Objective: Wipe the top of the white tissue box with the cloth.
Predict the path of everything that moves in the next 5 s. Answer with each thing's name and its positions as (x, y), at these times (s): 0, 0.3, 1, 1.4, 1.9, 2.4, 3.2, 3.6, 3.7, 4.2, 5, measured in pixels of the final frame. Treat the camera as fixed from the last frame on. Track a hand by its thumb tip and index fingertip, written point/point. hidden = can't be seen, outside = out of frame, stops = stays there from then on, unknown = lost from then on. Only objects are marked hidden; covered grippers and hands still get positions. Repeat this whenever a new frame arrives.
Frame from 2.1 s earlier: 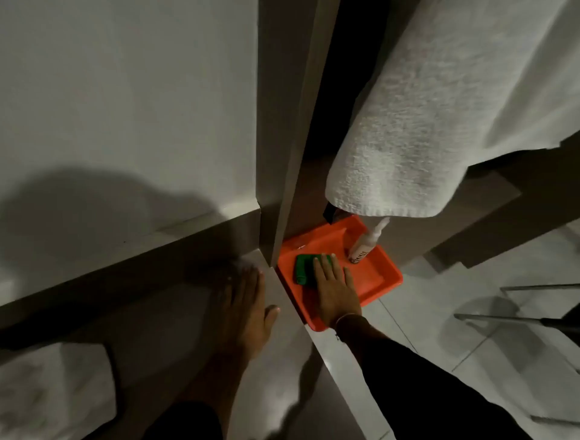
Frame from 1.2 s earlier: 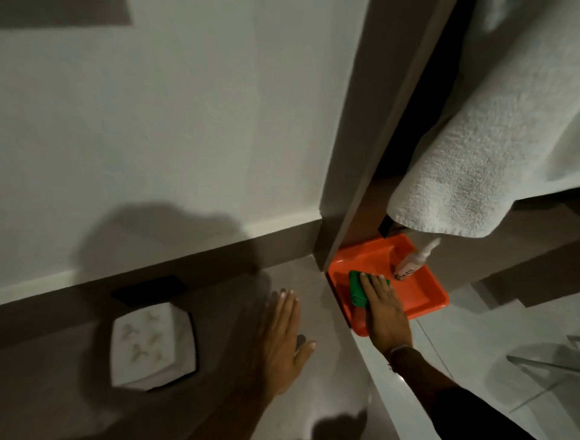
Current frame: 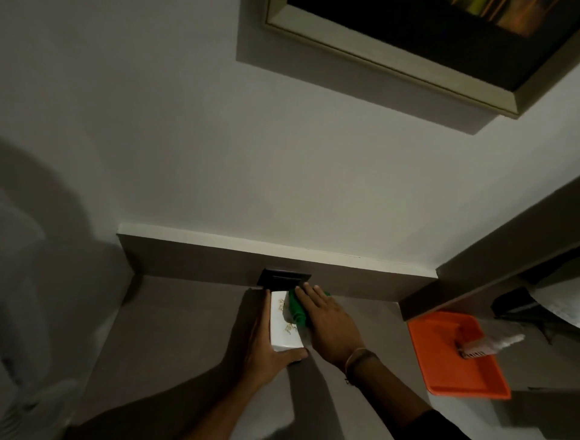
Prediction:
green cloth: (300, 308) (299, 307) (293, 302) (309, 321) (313, 350) (280, 331) (292, 350) (282, 297) (274, 324) (298, 299) (301, 297)
left hand: (311, 348)/(272, 298) (310, 355)/(268, 295) (306, 346)/(269, 300) (313, 337)/(279, 297) (289, 351)/(272, 306) (278, 339)/(277, 302) (300, 339)/(282, 323) (300, 343)/(272, 309) unknown
right hand: (306, 322)/(300, 284) (307, 322)/(299, 283) (301, 318)/(286, 282) (325, 324)/(298, 294) (336, 362)/(303, 329) (290, 351)/(269, 316) (315, 365)/(282, 331) (287, 323)/(271, 286) (276, 347)/(259, 309) (309, 310)/(292, 280) (310, 311)/(297, 280)

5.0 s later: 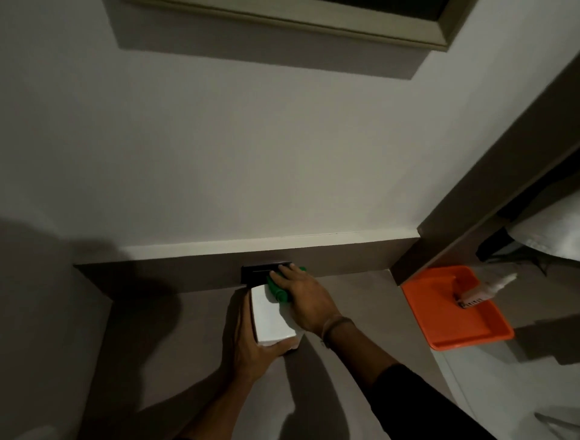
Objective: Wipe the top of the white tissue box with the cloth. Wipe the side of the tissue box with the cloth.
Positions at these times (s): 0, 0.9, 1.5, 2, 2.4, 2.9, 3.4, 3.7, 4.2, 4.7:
green cloth: (281, 288) (355, 363) (324, 325) (323, 320) (303, 354) (320, 338) (328, 306) (315, 352) (328, 330) (329, 319)
left hand: (298, 340)/(255, 299) (306, 310)/(307, 285) (310, 309)/(324, 293) (309, 311)/(322, 293) (308, 310)/(319, 293) (311, 310)/(321, 294) (308, 312)/(315, 298) (316, 307)/(325, 287) (308, 314)/(319, 302) (308, 309)/(317, 294)
right hand: (293, 299)/(274, 271) (354, 383)/(363, 346) (315, 338)/(332, 312) (317, 325)/(332, 304) (301, 366)/(317, 338) (314, 342)/(326, 321) (328, 311)/(328, 296) (303, 356)/(311, 336) (324, 339)/(321, 324) (325, 323)/(327, 305)

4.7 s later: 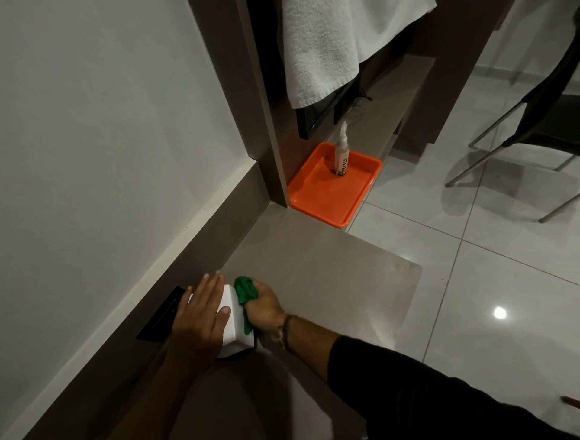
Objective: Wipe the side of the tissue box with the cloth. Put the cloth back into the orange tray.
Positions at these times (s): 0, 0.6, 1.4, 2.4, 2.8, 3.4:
green cloth: (245, 297) (244, 300) (255, 322) (232, 324) (266, 289) (315, 188)
left hand: (222, 307)/(218, 288) (224, 307)/(217, 285) (221, 303)/(218, 277) (204, 324)/(192, 310) (214, 302)/(192, 286) (306, 241)/(283, 229)
right hand: (243, 303)/(235, 286) (236, 308)/(229, 295) (246, 321)/(240, 318) (234, 332)/(218, 319) (276, 296)/(255, 281) (326, 197)/(310, 180)

